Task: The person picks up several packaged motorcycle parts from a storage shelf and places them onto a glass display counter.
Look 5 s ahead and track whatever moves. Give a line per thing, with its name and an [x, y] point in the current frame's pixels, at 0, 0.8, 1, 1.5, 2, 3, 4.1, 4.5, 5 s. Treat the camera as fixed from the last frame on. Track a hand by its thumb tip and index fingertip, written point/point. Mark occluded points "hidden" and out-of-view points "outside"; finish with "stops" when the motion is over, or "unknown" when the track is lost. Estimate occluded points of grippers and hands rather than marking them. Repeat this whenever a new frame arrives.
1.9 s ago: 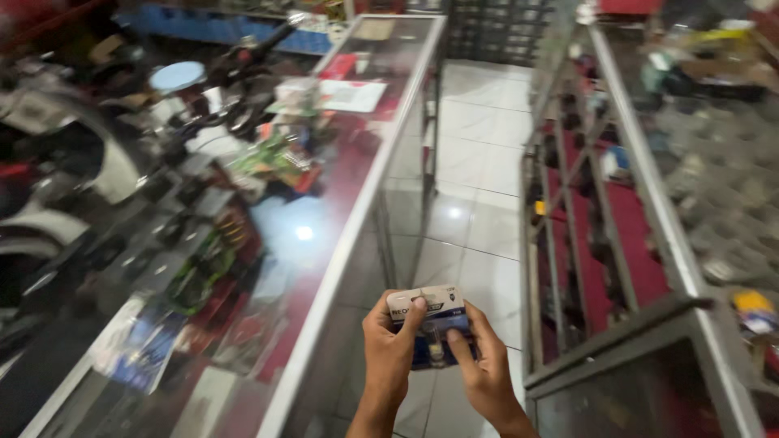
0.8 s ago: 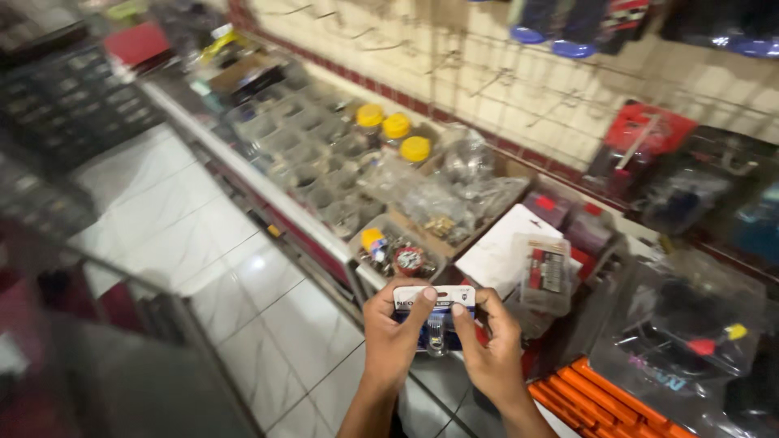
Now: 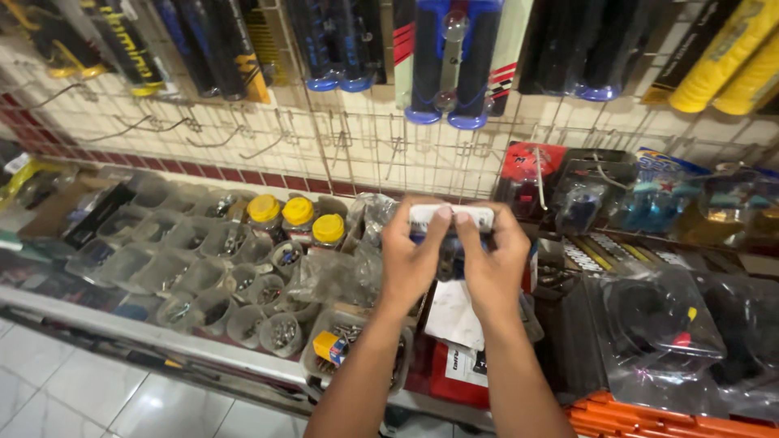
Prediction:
blue and white LED bulb blister pack: [450, 238] [456, 169] [456, 154] [458, 146] [460, 152] [476, 186] hidden hidden hidden
left hand: [445, 210]/[442, 210] [455, 144]/[444, 142] [447, 132]/[437, 118] [450, 144]/[459, 126] [452, 148]/[462, 130] [406, 346]/[392, 317] outside outside unknown
right hand: [462, 213]/[466, 213] [469, 179]/[489, 141] [473, 161]/[489, 122] [475, 155]/[489, 118] [473, 160]/[482, 119] [427, 344]/[421, 308] outside outside unknown

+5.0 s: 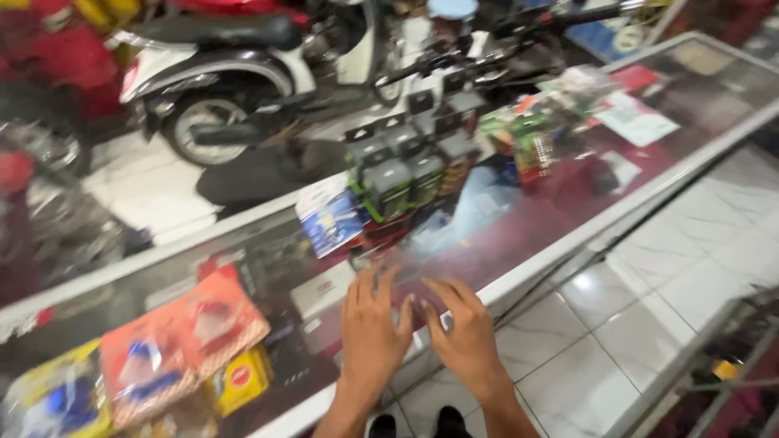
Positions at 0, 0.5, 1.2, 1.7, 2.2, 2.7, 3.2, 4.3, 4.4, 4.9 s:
blue and white LED bulb blister pack: [331, 219] [306, 211] [300, 233] [359, 310] [496, 383] outside outside hidden hidden hidden
left hand: [410, 299]/[396, 267] [331, 280]/[314, 245] [296, 266]/[269, 254] [348, 271]/[346, 274] [494, 339]/[484, 342] outside outside unknown
right hand: [425, 302]/[426, 278] [334, 222]/[338, 224] [348, 248]/[346, 256] [407, 332]/[401, 329] [510, 357]/[506, 355] outside outside unknown

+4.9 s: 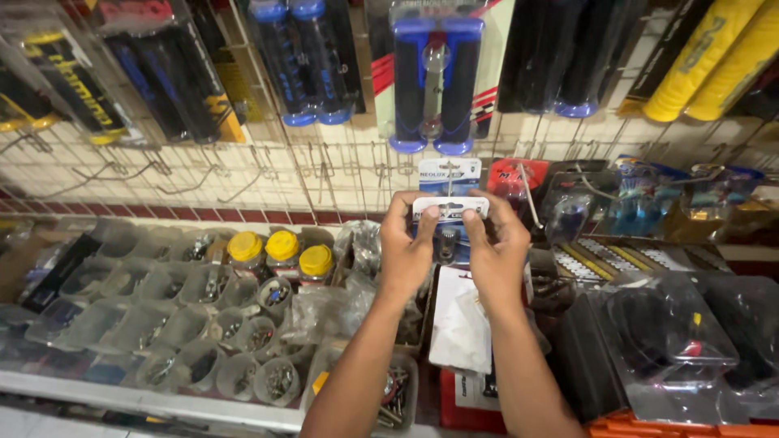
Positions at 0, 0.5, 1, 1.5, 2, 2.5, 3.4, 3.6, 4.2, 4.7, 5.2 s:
blue and white LED bulb blister pack: [449, 229] [448, 193] [453, 192] [454, 189] [446, 196] stops
left hand: [436, 205]/[431, 204] [436, 167]/[427, 159] [445, 176]/[448, 159] [444, 172]/[449, 160] [432, 217]/[430, 197] [414, 396]/[394, 365] outside outside unknown
right hand: [467, 211]/[470, 193] [458, 201]/[480, 161] [438, 222]/[475, 178] [441, 217]/[478, 178] [436, 230]/[474, 202] [430, 379]/[434, 347] outside outside unknown

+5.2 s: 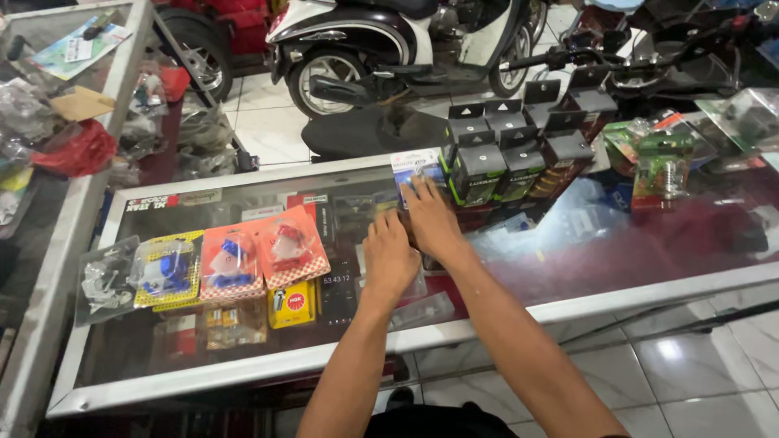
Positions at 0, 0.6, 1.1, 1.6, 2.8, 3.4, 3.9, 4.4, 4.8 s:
blue and white LED bulb blister pack: [419, 176] [424, 228] [466, 251] [545, 330] outside hidden hidden hidden hidden
left hand: [406, 246]/[397, 216] [409, 223]/[392, 207] [447, 248]/[447, 234] [541, 311]/[533, 318] outside unknown
right hand: [405, 216]/[404, 184] [422, 246]/[421, 232] [491, 263]/[509, 239] [566, 339]/[576, 332] outside unknown

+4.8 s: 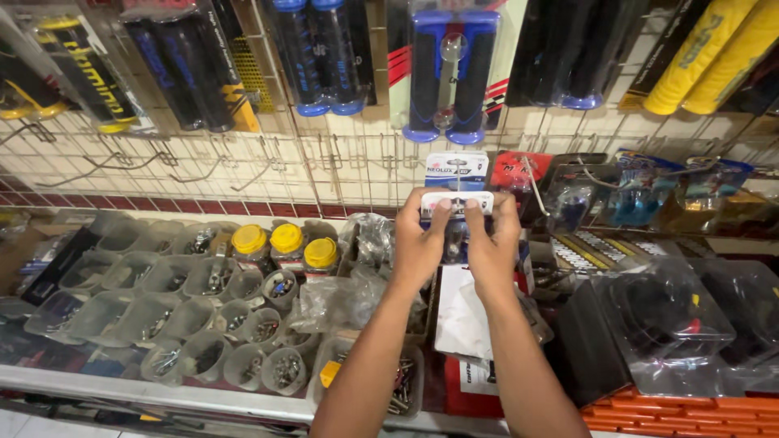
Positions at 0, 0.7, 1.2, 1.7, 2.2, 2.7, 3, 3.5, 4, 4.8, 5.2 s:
blue and white LED bulb blister pack: [456, 224] [459, 199] [461, 198] [460, 201] [460, 201] hidden hidden hidden hidden hidden hidden
left hand: [449, 200]/[447, 196] [454, 190]/[434, 177] [447, 203]/[427, 181] [450, 222]/[419, 192] [412, 328]/[388, 296] outside outside outside unknown
right hand: [471, 203]/[476, 204] [463, 209]/[502, 166] [461, 212]/[504, 171] [463, 231]/[505, 190] [425, 319]/[427, 288] outside/[319, 414] outside outside unknown

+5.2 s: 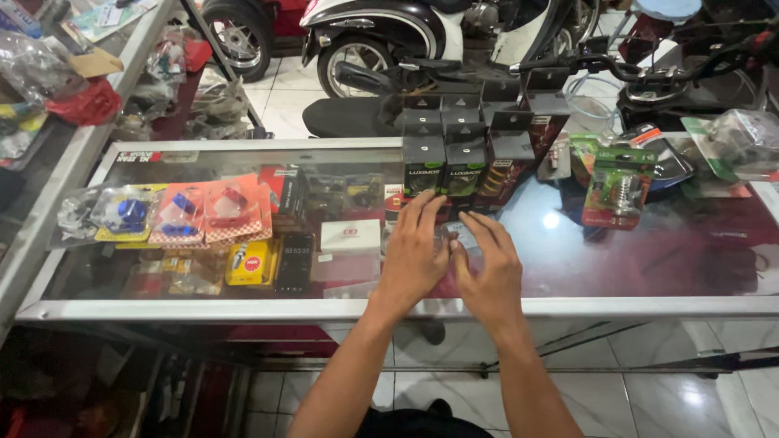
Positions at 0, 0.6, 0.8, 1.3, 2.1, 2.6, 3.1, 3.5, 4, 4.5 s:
black and green Luximos box: [424, 165] [430, 183] [428, 185] [431, 247] [434, 263] [421, 249] [421, 246] [429, 248] [432, 256] [467, 296]
left hand: [447, 238]/[441, 197] [444, 197]/[401, 144] [436, 197]/[399, 152] [433, 275]/[421, 227] [423, 243]/[423, 232] [404, 227]/[409, 221] [402, 222]/[409, 214] [416, 222]/[421, 217] [424, 240]/[438, 229] [465, 293]/[485, 278]
right hand: [456, 242]/[465, 214] [449, 217]/[456, 186] [439, 206]/[442, 174] [426, 246]/[427, 213] [433, 244]/[434, 237] [433, 229]/[424, 226] [421, 273]/[448, 221] [434, 268]/[448, 226] [432, 289]/[451, 248] [463, 333]/[499, 295]

